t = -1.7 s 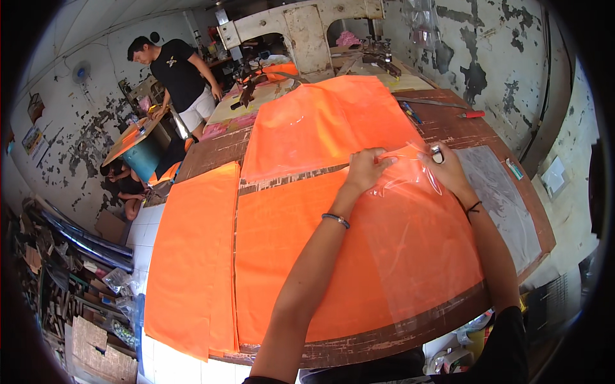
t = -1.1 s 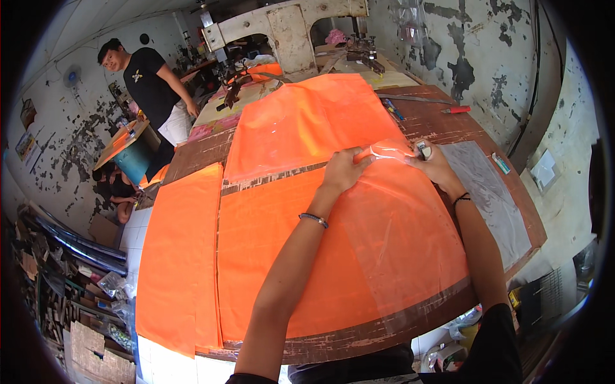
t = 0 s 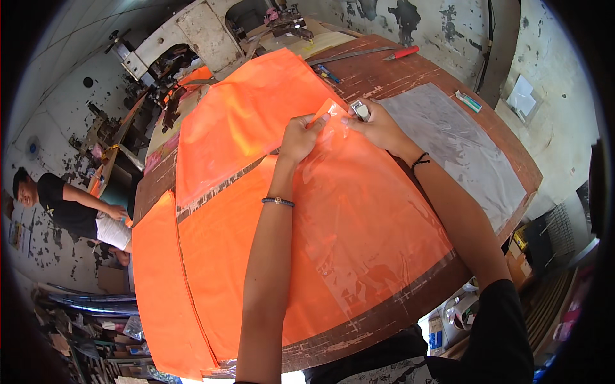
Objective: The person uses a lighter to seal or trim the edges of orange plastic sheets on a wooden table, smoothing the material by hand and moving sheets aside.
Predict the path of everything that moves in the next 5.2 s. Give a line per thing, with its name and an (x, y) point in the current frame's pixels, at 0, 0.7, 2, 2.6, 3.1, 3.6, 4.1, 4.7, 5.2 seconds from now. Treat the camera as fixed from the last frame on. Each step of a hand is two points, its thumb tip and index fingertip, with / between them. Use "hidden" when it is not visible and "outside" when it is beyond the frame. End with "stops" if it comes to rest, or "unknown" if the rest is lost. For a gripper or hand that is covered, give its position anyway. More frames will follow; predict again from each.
orange sheet: (303, 235) (295, 229) (280, 255) (291, 275) (299, 271) (307, 265) (305, 266) stops
clear plastic sheet: (365, 211) (359, 205) (343, 240) (353, 248) (355, 250) (360, 242) (360, 242) (359, 242) (354, 245)
small metal stapler: (360, 110) (362, 106) (340, 125) (344, 140) (346, 141) (349, 129) stops
left hand: (326, 113)/(325, 127) (282, 153)/(267, 152) (152, 284)/(164, 280) (179, 335)/(181, 333) (310, 148)/(297, 137) (322, 137)/(321, 138) (319, 138)/(319, 137) (321, 138)/(320, 137) (311, 154)/(309, 152)
right hand: (343, 118)/(352, 114) (344, 113)/(354, 109) (325, 132)/(333, 123) (335, 152)/(342, 140) (335, 152)/(344, 143) (335, 141)/(343, 137) (332, 139)/(341, 134) (332, 136)/(337, 129) (334, 136)/(342, 127)

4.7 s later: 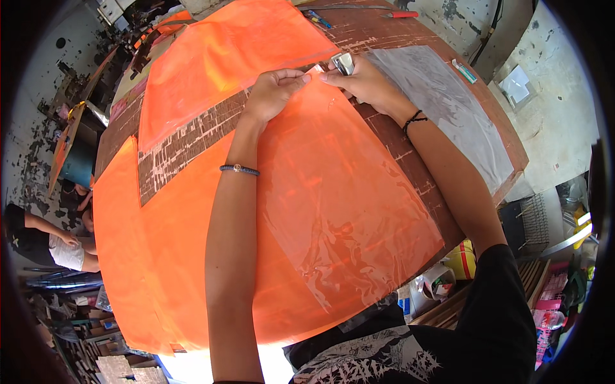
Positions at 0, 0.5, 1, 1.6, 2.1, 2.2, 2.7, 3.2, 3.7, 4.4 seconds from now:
clear plastic sheet: (341, 192) (336, 195) (333, 196) (336, 190) (338, 194) (334, 196) (338, 205) (342, 193) (346, 192) (341, 203)
small metal stapler: (343, 64) (347, 65) (345, 65) (348, 63) (345, 62) (343, 61) (352, 55) (437, 89) (450, 111) (450, 111)
left hand: (309, 75)/(306, 76) (297, 90)/(294, 89) (235, 133)/(233, 131) (236, 129)/(230, 127) (255, 110)/(250, 115) (275, 93)/(269, 99) (302, 83)/(295, 90) (295, 75)/(296, 80) (297, 75)/(299, 79) (294, 70)/(300, 77)
right hand: (322, 73)/(327, 69) (325, 74)/(333, 67) (325, 73)/(334, 67) (326, 71)/(335, 67) (322, 73)/(332, 70) (322, 71)/(332, 67) (329, 58)/(338, 56) (420, 89)/(437, 77) (365, 128)/(369, 125) (431, 222)/(436, 218)

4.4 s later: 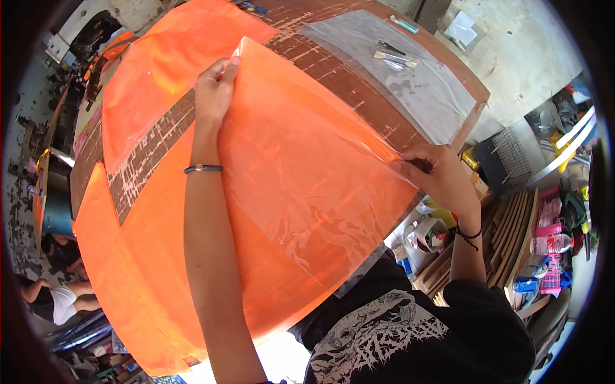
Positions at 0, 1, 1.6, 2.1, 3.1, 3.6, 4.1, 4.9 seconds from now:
orange sheet: (250, 202) (249, 198) (252, 198) (246, 204) (247, 205) (250, 196) (255, 198) (248, 185)
small metal stapler: (395, 60) (395, 60) (395, 60) (395, 60) (395, 60) (395, 60) (395, 60) (360, 92)
left hand: (236, 56)/(244, 62) (238, 56)/(246, 65) (237, 55)/(245, 63) (242, 56)/(245, 63) (249, 59)/(246, 64) (240, 57)/(246, 63) stops
right hand: (401, 165)/(406, 161) (406, 176)/(411, 175) (415, 189)/(417, 190) (416, 190)/(419, 192) (417, 189)/(420, 190) (422, 194)/(423, 196) (397, 62)/(404, 47) (339, 86)/(354, 103)

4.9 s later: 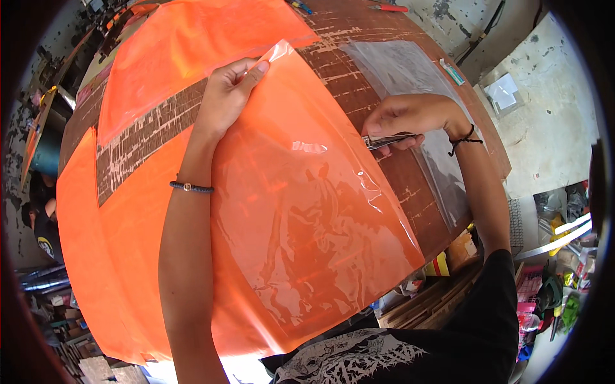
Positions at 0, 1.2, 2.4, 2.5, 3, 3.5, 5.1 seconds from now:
orange sheet: (240, 206) (257, 247) (252, 248) (252, 248) (252, 243) (253, 252) (256, 276)
clear plastic sheet: (307, 197) (315, 230) (319, 235) (315, 231) (314, 226) (312, 241) (310, 265)
small metal stapler: (389, 140) (422, 224) (435, 232) (432, 232) (504, 257) (372, 333) (369, 340)
left hand: (265, 61)/(272, 71) (289, 63)/(276, 77) (303, 347)/(321, 337) (304, 346)/(320, 339) (322, 354)/(327, 337) (349, 355)/(345, 329) (344, 333)/(355, 329)
right hand: (369, 130)/(378, 149) (404, 238)/(413, 221) (416, 243)/(422, 229) (414, 245)/(420, 229) (485, 243)/(483, 235) (392, 320)/(371, 311) (380, 334)/(362, 320)

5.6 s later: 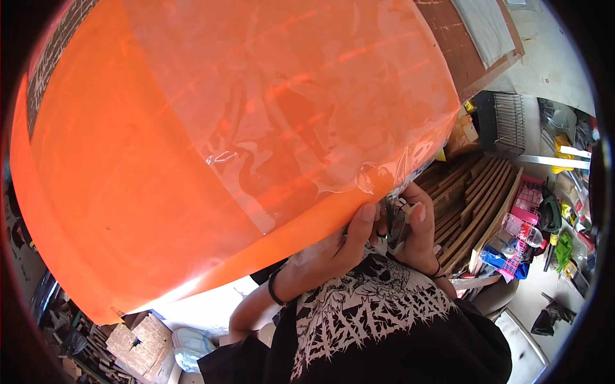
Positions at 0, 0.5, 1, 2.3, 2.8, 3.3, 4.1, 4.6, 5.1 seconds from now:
orange sheet: (197, 130) (210, 112) (183, 86) (195, 94) (207, 128) (206, 132) (207, 138) stops
clear plastic sheet: (293, 96) (293, 79) (281, 45) (293, 48) (295, 96) (297, 98) (299, 106) stops
small metal stapler: (398, 217) (407, 196) (468, 139) (436, 172) (398, 222) (405, 222) (399, 215) stops
left hand: (369, 203)/(379, 208) (363, 203)/(378, 213) (355, 202)/(369, 205) (362, 204)/(366, 205) (369, 202)/(382, 203) (372, 201)/(385, 190) (377, 201)/(385, 188) (377, 202)/(386, 192) (377, 206)/(379, 195)
right hand: (419, 205)/(377, 185) (438, 170)/(391, 160) (452, 125)/(456, 124) (464, 151)/(434, 145) (411, 211)/(380, 193) (411, 215)/(385, 193) (399, 205)/(379, 185) (397, 203)/(384, 191) (397, 200)/(380, 188)

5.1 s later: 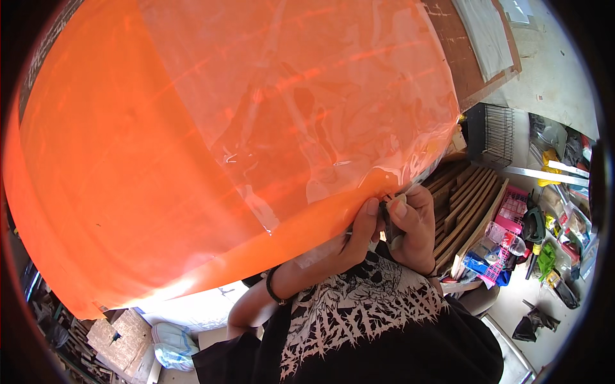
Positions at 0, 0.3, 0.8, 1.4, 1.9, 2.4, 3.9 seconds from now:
orange sheet: (202, 130) (204, 131) (202, 117) (149, 121) (145, 126) (228, 79) hidden
clear plastic sheet: (300, 101) (301, 102) (299, 80) (271, 77) (332, 85) (281, 114) hidden
small metal stapler: (393, 215) (391, 217) (459, 178) (451, 94) (504, 77) (407, 203) hidden
left hand: (371, 207)/(372, 196) (369, 213)/(370, 198) (362, 214)/(367, 201) (287, 277)/(287, 260) (157, 296)/(148, 273) (95, 253)/(55, 219) unknown
right hand: (393, 202)/(376, 189) (398, 202)/(379, 188) (464, 158)/(453, 137) (416, 105)/(434, 66) (465, 51)/(483, 39) (371, 191)/(401, 169) unknown

